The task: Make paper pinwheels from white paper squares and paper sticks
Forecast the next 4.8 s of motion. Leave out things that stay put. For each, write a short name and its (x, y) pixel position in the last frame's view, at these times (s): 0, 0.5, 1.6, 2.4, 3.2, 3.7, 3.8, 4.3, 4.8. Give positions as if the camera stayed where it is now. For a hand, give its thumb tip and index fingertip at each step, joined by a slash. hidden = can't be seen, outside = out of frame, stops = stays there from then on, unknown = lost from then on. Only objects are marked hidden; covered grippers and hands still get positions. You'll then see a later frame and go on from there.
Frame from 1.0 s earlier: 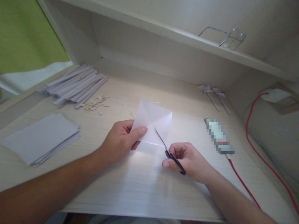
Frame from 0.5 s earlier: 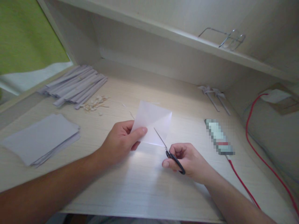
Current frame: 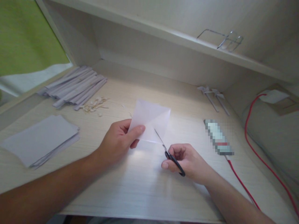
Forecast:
creased white paper square: (149, 121) (158, 150) (155, 126) (143, 112) (147, 118) stops
black-handled scissors: (167, 152) (190, 130) (179, 138) (167, 149) (166, 152) stops
left hand: (145, 127)/(135, 141) (152, 146)/(147, 152) (147, 128)/(138, 144) (135, 117)/(128, 134) (140, 122)/(130, 139) stops
right hand: (160, 168)/(173, 165) (173, 144)/(176, 135) (168, 147)/(168, 150) (160, 166)/(165, 165) (158, 167)/(164, 168) (157, 167)/(165, 168) (157, 167)/(164, 168) (158, 167)/(165, 167) (159, 168)/(167, 169)

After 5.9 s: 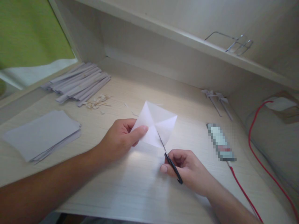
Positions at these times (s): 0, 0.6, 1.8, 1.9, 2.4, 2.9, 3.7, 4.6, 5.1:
creased white paper square: (155, 124) (155, 124) (155, 125) (154, 121) (159, 147) (162, 169) (161, 138) (148, 115) (150, 117)
black-handled scissors: (166, 154) (167, 155) (167, 155) (167, 155) (204, 137) (181, 144) (186, 139) (172, 149) (167, 158)
left hand: (148, 128)/(136, 142) (148, 129)/(136, 143) (148, 126)/(137, 141) (145, 122)/(136, 138) (155, 147)/(149, 157) (157, 168)/(149, 174) (159, 141)/(147, 153) (142, 119)/(137, 133) (144, 122)/(136, 137)
right hand: (159, 170)/(169, 172) (159, 168)/(170, 172) (159, 170)/(169, 172) (159, 173)/(168, 173) (177, 146)/(181, 139) (168, 159)/(169, 155) (173, 145)/(176, 152) (165, 164)/(163, 162) (161, 178)/(168, 176)

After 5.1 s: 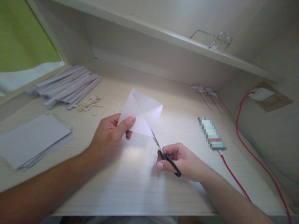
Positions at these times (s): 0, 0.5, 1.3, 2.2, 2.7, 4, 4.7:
creased white paper square: (141, 114) (141, 115) (140, 114) (141, 114) (140, 114) (145, 120) (145, 120)
left hand: (135, 119)/(129, 135) (136, 120)/(128, 136) (136, 120)/(128, 137) (137, 120)/(127, 137) (136, 120)/(127, 136) (142, 125)/(130, 140) (142, 125)/(129, 140)
right hand: (155, 171)/(163, 169) (155, 169)/(164, 166) (156, 170)/(165, 168) (156, 168)/(165, 167) (156, 166)/(168, 167) (155, 163)/(164, 165) (155, 161)/(169, 165)

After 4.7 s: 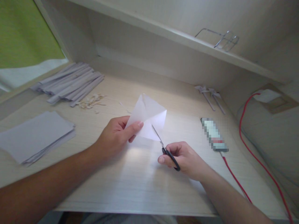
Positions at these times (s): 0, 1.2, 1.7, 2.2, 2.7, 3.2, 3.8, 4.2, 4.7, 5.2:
creased white paper square: (147, 119) (148, 120) (148, 119) (154, 133) (158, 139) (156, 133) (140, 108) (144, 114) stops
black-handled scissors: (164, 149) (165, 148) (165, 148) (189, 125) (181, 133) (179, 134) (168, 141) (164, 151) stops
left hand: (144, 124)/(132, 139) (145, 125)/(132, 140) (145, 124)/(132, 139) (148, 134)/(138, 145) (155, 141)/(153, 142) (153, 135)/(145, 146) (135, 113)/(125, 128) (140, 118)/(127, 133) stops
right hand: (156, 160)/(171, 164) (157, 162)/(171, 164) (157, 161)/(172, 164) (175, 135)/(175, 135) (167, 141)/(169, 144) (165, 141)/(168, 147) (161, 155)/(166, 159) (156, 169)/(167, 168) (157, 165)/(168, 167) (157, 166)/(171, 167)

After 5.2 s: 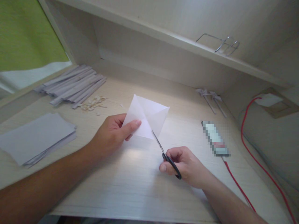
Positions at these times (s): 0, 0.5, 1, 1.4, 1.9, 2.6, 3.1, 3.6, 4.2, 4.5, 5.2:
creased white paper square: (146, 117) (148, 120) (149, 123) (149, 123) (149, 123) (150, 123) (151, 124) (151, 123) (161, 142) (158, 156) (159, 151)
black-handled scissors: (164, 154) (164, 153) (164, 153) (164, 153) (164, 152) (164, 153) (165, 153) (164, 153) (184, 141) (176, 142) (180, 139)
left hand: (141, 122)/(128, 137) (143, 125)/(130, 138) (145, 128)/(132, 141) (145, 128)/(132, 141) (144, 128)/(132, 141) (145, 128)/(132, 141) (146, 130)/(134, 142) (145, 128)/(132, 141) (160, 150)/(157, 149) (155, 152)/(156, 141) (160, 153)/(158, 153)
right hand: (157, 170)/(172, 172) (156, 168)/(171, 171) (156, 169)/(171, 171) (157, 167)/(171, 171) (156, 166)/(170, 171) (156, 168)/(171, 171) (156, 168)/(171, 170) (157, 169)/(172, 171) (167, 151)/(169, 152) (167, 161)/(170, 159) (166, 149)/(169, 153)

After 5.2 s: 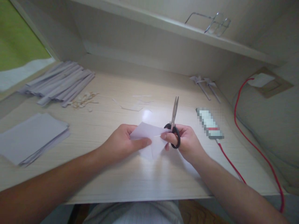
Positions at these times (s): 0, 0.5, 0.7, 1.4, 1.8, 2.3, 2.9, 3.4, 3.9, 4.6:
creased white paper square: (152, 139) (136, 125) (133, 124) (136, 122) (137, 123) (136, 127) (138, 127) (143, 139) (141, 125) (138, 124)
black-handled scissors: (172, 126) (168, 126) (169, 131) (165, 138) stops
left hand: (153, 141)/(152, 141) (144, 123)/(141, 123) (141, 121)/(138, 119) (141, 123)/(143, 120) (141, 123)/(143, 121) (144, 128)/(142, 123) (143, 129)/(142, 123) (147, 141)/(148, 139) (142, 125)/(138, 112) (142, 127)/(145, 120)
right hand: (159, 136)/(162, 140) (165, 136)/(169, 136) (169, 139)/(175, 135) (157, 139)/(150, 138) (155, 142)/(152, 140) (157, 138)/(156, 135) (156, 136)/(161, 132) (160, 135)/(165, 121) (159, 131)/(158, 130) (160, 138)/(153, 138)

